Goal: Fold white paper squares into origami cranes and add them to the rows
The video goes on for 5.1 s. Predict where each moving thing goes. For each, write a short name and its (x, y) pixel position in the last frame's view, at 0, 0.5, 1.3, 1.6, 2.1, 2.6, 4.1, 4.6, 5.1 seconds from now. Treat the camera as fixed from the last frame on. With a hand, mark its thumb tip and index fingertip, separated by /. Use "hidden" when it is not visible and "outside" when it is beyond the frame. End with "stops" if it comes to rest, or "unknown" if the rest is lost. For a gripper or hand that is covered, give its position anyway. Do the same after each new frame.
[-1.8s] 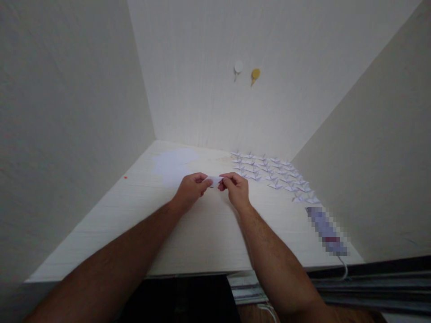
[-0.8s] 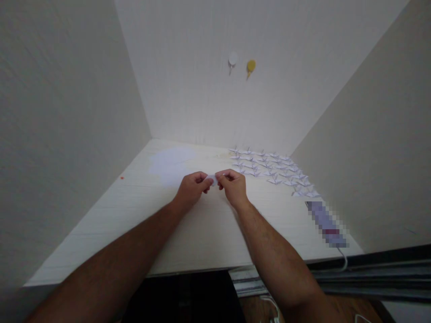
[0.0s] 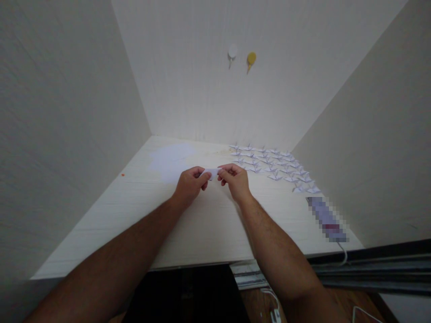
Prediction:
left hand: (211, 173)/(208, 179) (213, 175)/(210, 181) (217, 176)/(214, 180) (216, 177)/(214, 177) (216, 177)/(210, 181) (215, 178)/(213, 181) (209, 173)/(206, 172) stops
right hand: (219, 170)/(219, 169) (218, 170)/(219, 172) (220, 171)/(220, 175) (222, 169)/(221, 173) (220, 170)/(224, 177) (225, 167)/(228, 173) stops

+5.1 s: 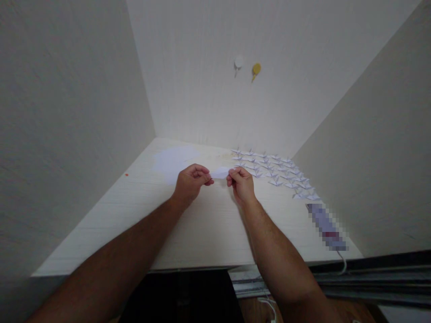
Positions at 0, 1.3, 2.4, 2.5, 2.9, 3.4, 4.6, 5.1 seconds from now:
folded white paper: (221, 172) (217, 180) (215, 177) (216, 179) (215, 184) (213, 183) stops
left hand: (214, 176)/(208, 174) (216, 178)/(213, 179) (216, 182)/(213, 174) (215, 182)/(214, 176) (213, 182)/(213, 179) (212, 181)/(210, 178) (214, 180)/(212, 182) (215, 181)/(212, 184)
right hand: (230, 170)/(233, 175) (217, 180)/(221, 181) (217, 180)/(220, 175) (217, 181)/(220, 175) (217, 182)/(219, 179) (217, 182)/(216, 181) (215, 182)/(216, 184) (216, 183)/(217, 185)

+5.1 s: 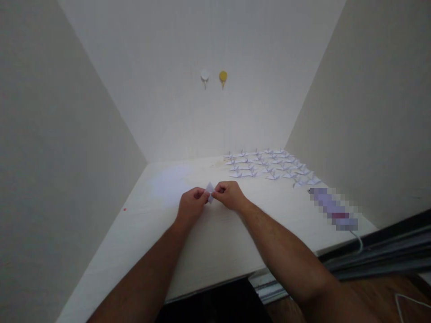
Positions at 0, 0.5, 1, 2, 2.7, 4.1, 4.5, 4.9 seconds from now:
left hand: (210, 193)/(208, 196) (210, 193)/(208, 197) (210, 194)/(209, 197) (211, 191)/(209, 189) (208, 190)/(207, 191) (209, 191)/(210, 192) (214, 199)/(215, 190) (213, 197)/(215, 191)
right hand: (212, 194)/(214, 196) (211, 195)/(217, 198) (213, 194)/(221, 197) (212, 190)/(217, 189) (214, 186)/(215, 187) (210, 194)/(210, 193) stops

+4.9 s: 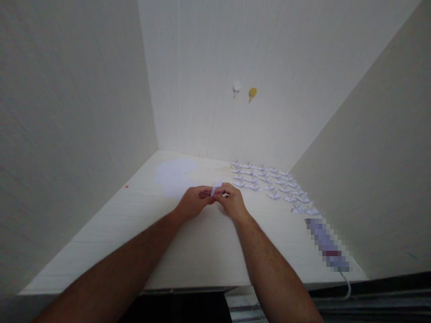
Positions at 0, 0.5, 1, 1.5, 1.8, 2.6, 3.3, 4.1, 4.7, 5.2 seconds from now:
left hand: (216, 199)/(219, 194) (214, 199)/(218, 190) (214, 197)/(218, 185) (214, 197)/(219, 188) (209, 199)/(217, 187) (212, 193)/(213, 190) (208, 192)/(209, 188) (209, 196)/(213, 191) (210, 198)/(213, 192) (213, 197)/(213, 185)
right hand: (214, 195)/(214, 195) (217, 195)/(217, 195) (217, 195)/(218, 197) (220, 193)/(220, 194) (221, 190)/(220, 192) (215, 193)/(215, 195) (215, 193)/(213, 194) (213, 205)/(208, 204) (212, 204)/(208, 206) (216, 198)/(215, 199)

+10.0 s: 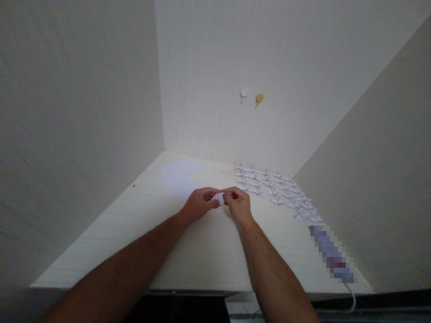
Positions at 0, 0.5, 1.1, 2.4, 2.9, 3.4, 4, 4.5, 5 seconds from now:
left hand: (222, 203)/(222, 193) (222, 202)/(223, 192) (221, 198)/(223, 193) (220, 197)/(217, 196) (221, 198)/(217, 197) (221, 198)/(217, 195) (220, 196)/(219, 197) stops

